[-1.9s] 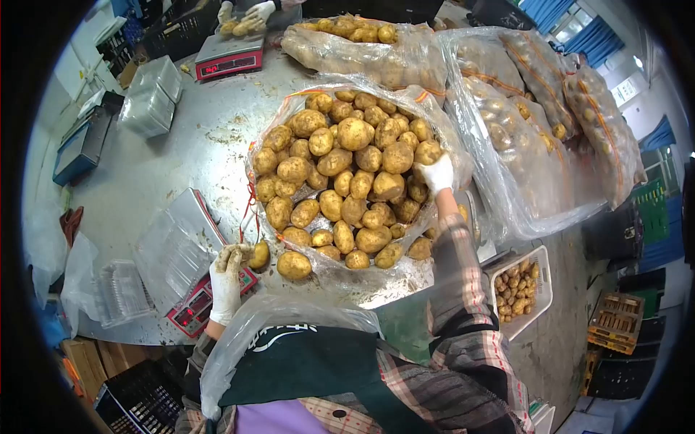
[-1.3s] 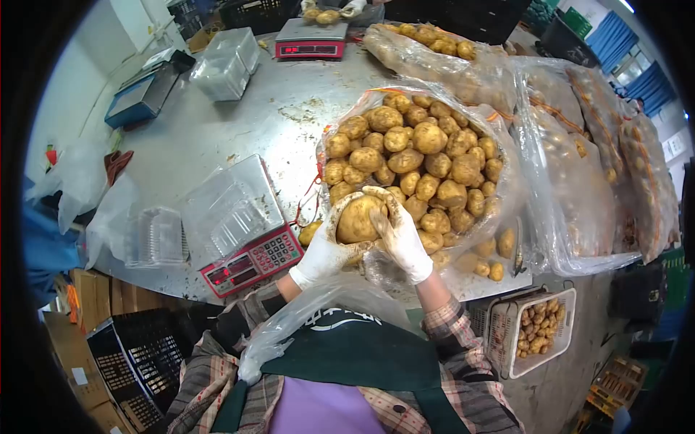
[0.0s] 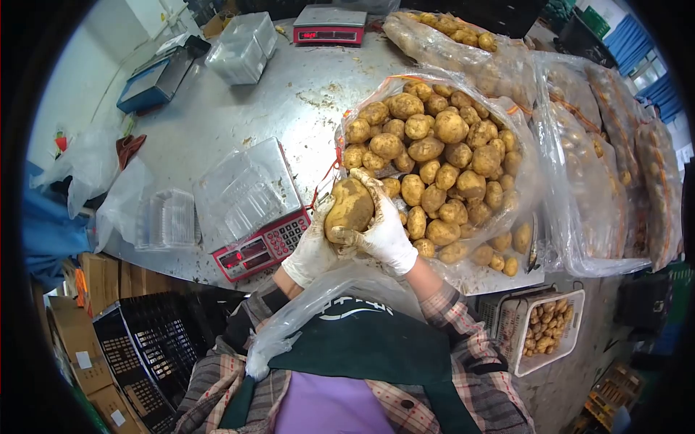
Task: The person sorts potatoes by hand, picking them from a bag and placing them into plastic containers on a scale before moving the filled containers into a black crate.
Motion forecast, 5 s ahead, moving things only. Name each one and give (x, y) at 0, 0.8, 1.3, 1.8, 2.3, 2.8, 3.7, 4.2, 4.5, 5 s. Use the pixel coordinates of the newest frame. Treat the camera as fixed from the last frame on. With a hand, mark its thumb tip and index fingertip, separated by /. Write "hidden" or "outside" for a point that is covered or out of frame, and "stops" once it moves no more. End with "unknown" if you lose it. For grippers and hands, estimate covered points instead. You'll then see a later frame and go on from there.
large oval potato: (350, 208) (346, 207) (336, 213) (236, 203) (248, 200) (246, 205) (246, 205) (240, 207) (223, 217) (228, 219)
oval mud-speckled potato: (416, 222) (416, 222) (416, 222) (416, 222) (416, 222) (412, 212) (288, 229) (254, 183) (240, 196) (234, 196)
left hand: (324, 200)/(355, 202) (322, 198)/(349, 193) (313, 199)/(344, 199) (237, 212)/(226, 191) (253, 208)/(248, 199) (284, 222)/(284, 213) (258, 222)/(262, 217) (233, 217)/(222, 202) (213, 220)/(202, 210) (190, 233)/(195, 229)
right hand: (333, 238)/(358, 172) (373, 189)/(369, 179) (370, 196)/(368, 193) (474, 210)/(475, 205) (424, 222)/(435, 207) (406, 224)/(421, 206) (292, 233)/(290, 212) (254, 181)/(254, 177) (240, 193)/(238, 192) (228, 196)/(232, 187)

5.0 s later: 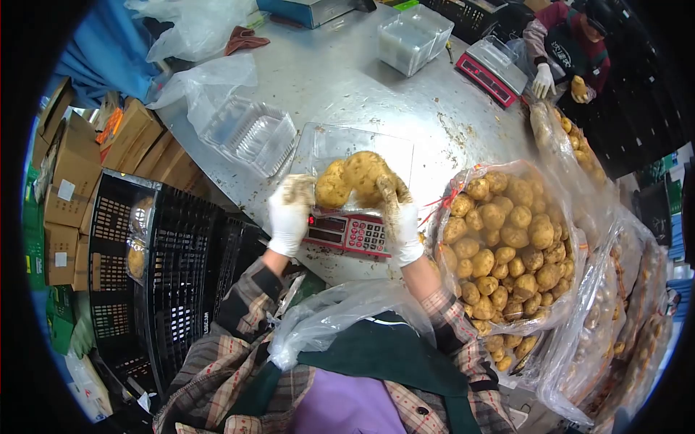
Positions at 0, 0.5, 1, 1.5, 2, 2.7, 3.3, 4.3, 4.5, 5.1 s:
large oval potato: (333, 184) (333, 184) (333, 184) (336, 189) (110, 214) (139, 296) hidden hidden hidden hidden
oval mud-speckled potato: (367, 176) (367, 198) (367, 198) (365, 199) (139, 240) (151, 313) hidden hidden hidden hidden
clear plastic clamshell container: (347, 171) (347, 171) (347, 171) (355, 187) (139, 199) (143, 304) hidden hidden hidden hidden
clear plastic clamshell container: hidden hidden hidden hidden hidden hidden (258, 135) (368, 174) (359, 172) (359, 172)
roundish yellow potato: hidden hidden hidden hidden hidden hidden hidden (496, 263) (487, 267) (439, 237)
left hand: (307, 180)/(312, 180) (240, 229)/(245, 229) (285, 198)/(302, 200) (315, 213)/(312, 209) (94, 258)/(100, 224) (123, 278)/(124, 276) (269, 133)/(265, 132) (347, 201)/(354, 182) (418, 251)/(423, 227) (436, 251)/(437, 222)
right hand: (381, 180)/(379, 170) (407, 174)/(411, 168) (401, 145)/(402, 134) (390, 213)/(390, 208) (207, 265)/(186, 240) (393, 203)/(385, 199) (446, 273)/(443, 266) (497, 269)/(514, 259) (494, 286)/(506, 250) (449, 248)/(440, 231)

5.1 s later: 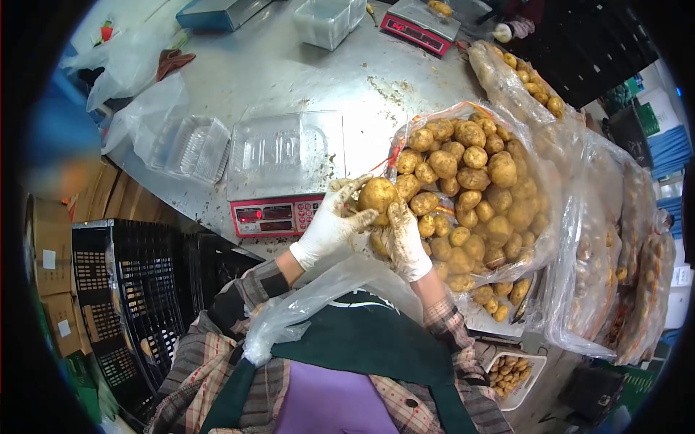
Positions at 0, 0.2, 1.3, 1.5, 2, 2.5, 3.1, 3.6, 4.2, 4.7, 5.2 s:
clear plastic clamshell container: (271, 155) (271, 155) (271, 155) (271, 155) (271, 155) (271, 155) (271, 155) (271, 155) (271, 155) (271, 155) (279, 174)
roundish yellow potato: (377, 197) (340, 208) (247, 140) (255, 151) (281, 187) stops
oblong brownish potato: (424, 203) (424, 203) (314, 139) (276, 142) (311, 181) stops
small oval yellow potato: (362, 211) (362, 211) (362, 211) (362, 211) (362, 211) (362, 211) (366, 209) (333, 198) (294, 155) (290, 157) (286, 161)
left hand: (373, 212)/(367, 182) (346, 201)/(343, 180) (263, 146)/(241, 122) (267, 162)/(252, 135) (202, 195)/(198, 184) (224, 197)/(223, 187) (268, 194)/(260, 176) (330, 215)/(329, 179) (280, 166)/(285, 144) (273, 160)/(281, 151) (236, 192)/(253, 199)
right hand: (386, 205)/(377, 191) (394, 213)/(400, 196) (312, 140)/(314, 125) (279, 161)/(278, 131) (382, 173)/(378, 164) (346, 147)/(348, 142) (361, 218)/(367, 197) (352, 184)/(333, 207) (385, 177)/(382, 172) (324, 128)/(340, 118) (333, 199)/(340, 187)

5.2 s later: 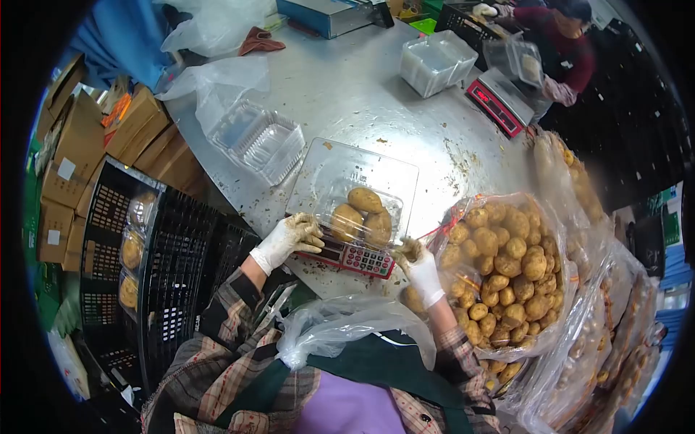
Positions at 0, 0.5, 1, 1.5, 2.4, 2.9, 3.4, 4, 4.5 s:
clear plastic clamshell container: (364, 218) (348, 205) (352, 207) (349, 217) (87, 297) (120, 343) hidden hidden hidden
roundish yellow potato: (346, 221) (346, 221) (346, 221) (346, 221) (84, 288) hidden hidden hidden hidden
small oval yellow potato: (365, 200) (365, 200) (365, 200) (365, 200) (92, 273) (120, 328) hidden hidden hidden
clear plastic clamshell container: hidden hidden hidden hidden hidden hidden (272, 158) (257, 142) (356, 194)
left hand: (310, 214)/(319, 224) (323, 228)/(321, 219) (320, 229)/(317, 225) (317, 231)/(318, 231) (66, 288)/(73, 279) (117, 310)/(121, 311) (282, 118)/(281, 117) (240, 148)/(240, 146) (350, 237)/(359, 227)
right hand: (395, 253)/(402, 243) (381, 208)/(383, 185) (404, 183)/(413, 174) (391, 254)/(394, 246) (397, 234)/(394, 224) (402, 241)/(396, 233) (402, 269)/(397, 263) (462, 313)/(465, 307) (448, 256)/(464, 255)

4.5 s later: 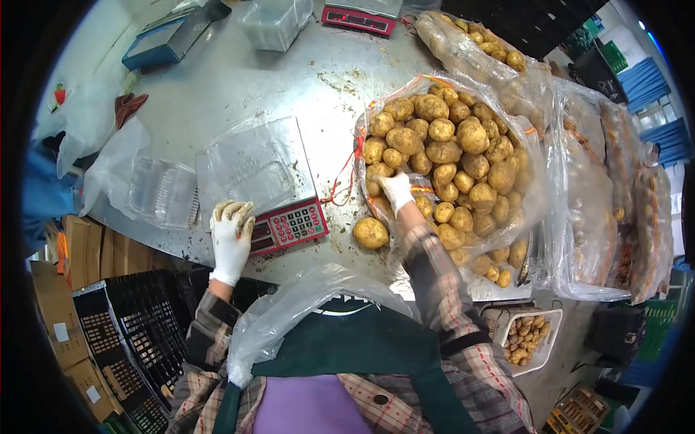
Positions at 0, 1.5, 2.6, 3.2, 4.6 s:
clear plastic clamshell container: (248, 177) (255, 173) (255, 173) (255, 173) (117, 321)
plump yellow potato: (378, 177) (257, 189) (243, 201) (243, 201) (107, 329)
oval brownish potato: hidden (387, 177) (270, 177) (270, 177) (125, 326)
left hand: (250, 221)/(250, 207) (266, 190)/(248, 165) (199, 218)/(194, 211) (212, 243)/(222, 236) (96, 350)/(101, 336)
right hand: (372, 177)/(391, 167) (389, 186)/(394, 167) (286, 157)/(284, 146) (269, 118)/(269, 109) (206, 229)/(200, 218)

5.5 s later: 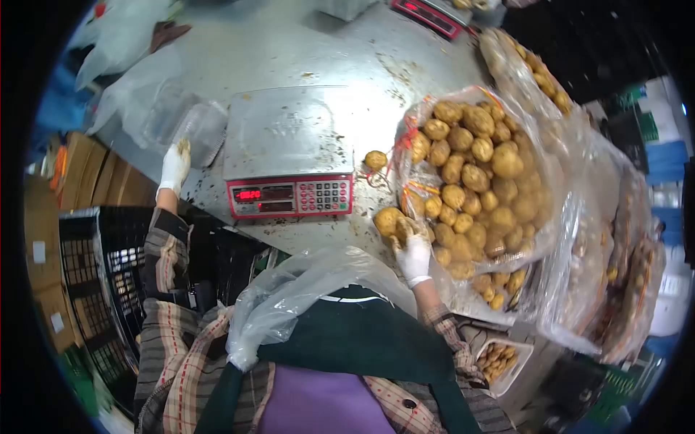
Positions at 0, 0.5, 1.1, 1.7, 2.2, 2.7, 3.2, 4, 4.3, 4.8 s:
clear plastic clamshell container: (190, 128) (184, 125) (307, 138) (296, 130) stops
round yellow potato: (390, 222) (414, 216) (323, 160) (290, 165) (284, 141) (287, 148) stops
large round potato: (506, 161) (506, 161) (506, 161) (508, 159) (491, 175) (377, 185) (377, 183) (362, 179) (343, 168) (312, 133)
left hand: (187, 144)/(184, 141) (169, 142)/(170, 139) (303, 185)/(298, 149) (313, 177)/(317, 152) (306, 150)/(308, 123) (376, 205)/(364, 165) (374, 181)/(383, 162) (375, 210)/(358, 157) (341, 201)/(318, 165) (228, 163)/(214, 147)
right hand: (394, 239)/(402, 220) (438, 212)/(414, 201) (344, 168)/(349, 149) (500, 167)/(525, 154) (528, 189)/(495, 162) (373, 217)/(365, 213) (393, 207)/(398, 211) (385, 196)/(387, 163) (343, 193)/(354, 141) (333, 152)/(348, 131)

